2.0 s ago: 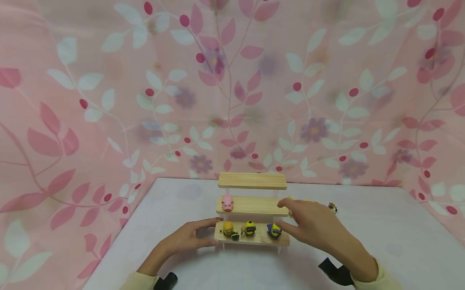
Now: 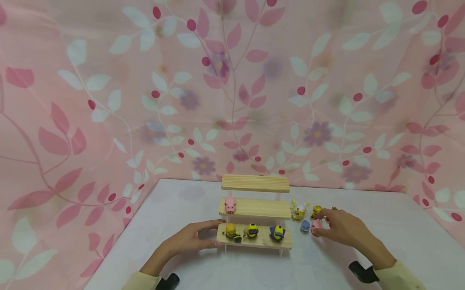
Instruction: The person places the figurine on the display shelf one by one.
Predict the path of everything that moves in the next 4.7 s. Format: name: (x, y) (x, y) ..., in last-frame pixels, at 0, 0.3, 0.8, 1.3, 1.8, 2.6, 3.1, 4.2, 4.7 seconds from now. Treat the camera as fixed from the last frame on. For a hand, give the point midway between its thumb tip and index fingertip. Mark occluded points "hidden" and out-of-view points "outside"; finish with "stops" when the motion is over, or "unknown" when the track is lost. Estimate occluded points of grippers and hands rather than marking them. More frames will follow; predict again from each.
pink pig figurine: (317, 226) (317, 227) (318, 227) (322, 226) (321, 224) (299, 216) (275, 209) (252, 206) (251, 207)
right hand: (314, 228) (315, 230) (316, 232) (322, 231) (320, 231) (298, 221) (274, 214) (250, 210) (265, 209)

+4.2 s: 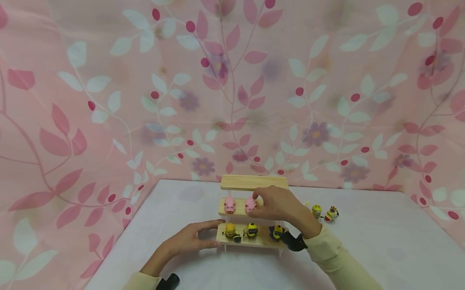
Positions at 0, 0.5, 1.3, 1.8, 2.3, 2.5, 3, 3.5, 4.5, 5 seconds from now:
small blue figurine: (305, 225) (305, 225) (305, 225) (305, 225) (305, 225) (305, 225) (305, 224) (305, 224) (307, 217) (300, 209)
right hand: (250, 209) (264, 209) (288, 218) (297, 225) (301, 227) (302, 227) (303, 228) (303, 228) (305, 221) (298, 214)

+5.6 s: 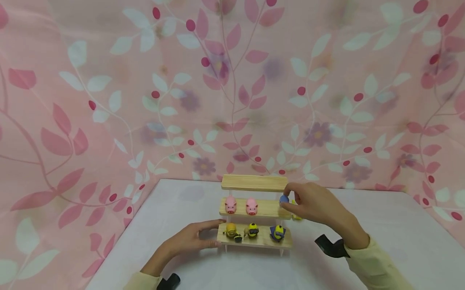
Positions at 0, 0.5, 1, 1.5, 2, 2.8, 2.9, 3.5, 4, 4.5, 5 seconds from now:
small blue figurine: (284, 201) (276, 201) stops
right hand: (283, 205) (274, 204) (273, 205) (280, 204) (291, 209) (298, 212) stops

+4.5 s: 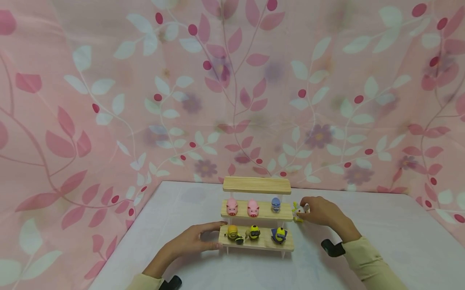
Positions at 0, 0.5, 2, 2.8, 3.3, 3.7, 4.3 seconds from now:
white-hooded Pikachu figurine: (300, 212) (299, 212) (301, 214) (301, 212) (304, 202) (301, 194) (273, 177)
right hand: (299, 215) (300, 216) (301, 218) (303, 216) (305, 207) (301, 198) (274, 183)

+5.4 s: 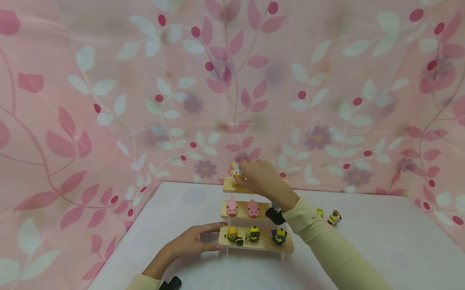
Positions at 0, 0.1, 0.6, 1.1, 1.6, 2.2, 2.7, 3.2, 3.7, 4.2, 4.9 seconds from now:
right hand: (240, 178) (239, 178) (237, 179) (238, 178) (241, 174) (264, 186) (282, 192) (296, 199) (309, 207) (317, 212) (320, 215)

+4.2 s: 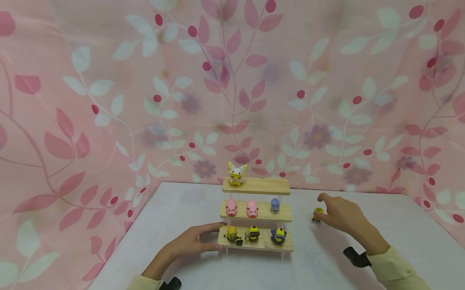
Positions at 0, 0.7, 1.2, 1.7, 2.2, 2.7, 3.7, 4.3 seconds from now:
yellow and green minion figurine: (318, 213) (318, 213) (318, 214) (318, 214) (319, 202) (305, 186) (271, 176) (258, 177)
right hand: (317, 211) (319, 214) (320, 217) (320, 219) (318, 208) (304, 191) (270, 181) (257, 182)

